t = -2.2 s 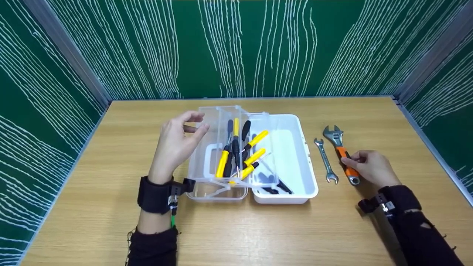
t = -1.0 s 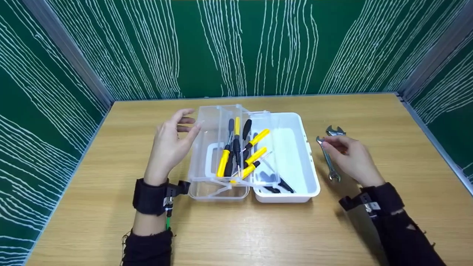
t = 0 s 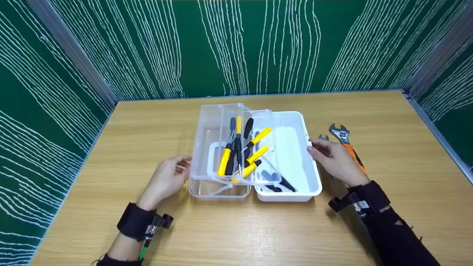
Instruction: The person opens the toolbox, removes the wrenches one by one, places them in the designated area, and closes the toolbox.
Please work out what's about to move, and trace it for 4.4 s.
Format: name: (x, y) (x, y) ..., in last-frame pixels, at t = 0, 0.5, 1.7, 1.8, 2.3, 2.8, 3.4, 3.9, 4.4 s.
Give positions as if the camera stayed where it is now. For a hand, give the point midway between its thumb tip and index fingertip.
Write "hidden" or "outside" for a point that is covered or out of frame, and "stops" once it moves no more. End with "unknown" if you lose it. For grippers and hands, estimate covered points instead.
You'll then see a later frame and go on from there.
white plastic toolbox with clear lid: (254, 154) (254, 154) (255, 152) (255, 151) (256, 150) (258, 149) (260, 147) (263, 146) (266, 146)
left hand: (200, 163) (207, 174) (204, 165) (203, 164) (204, 156) (209, 146) (217, 141) (229, 145) (242, 150)

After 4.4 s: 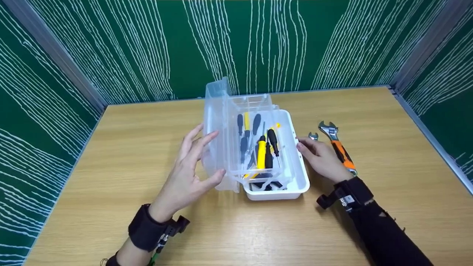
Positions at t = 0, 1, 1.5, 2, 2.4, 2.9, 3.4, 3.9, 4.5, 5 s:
white plastic toolbox with clear lid: (255, 145) (262, 145) (263, 144) (265, 145) (266, 146) (267, 147) stops
left hand: (231, 150) (265, 149) (281, 152) (297, 159) (303, 162) (309, 167) (311, 174) (301, 156) (260, 138) (258, 138)

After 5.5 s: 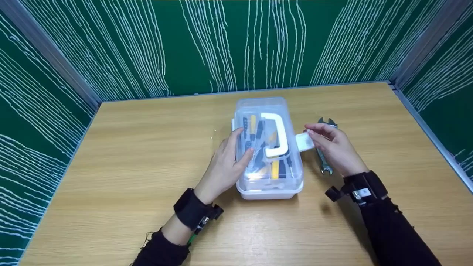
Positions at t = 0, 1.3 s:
right hand: (315, 129) (304, 139)

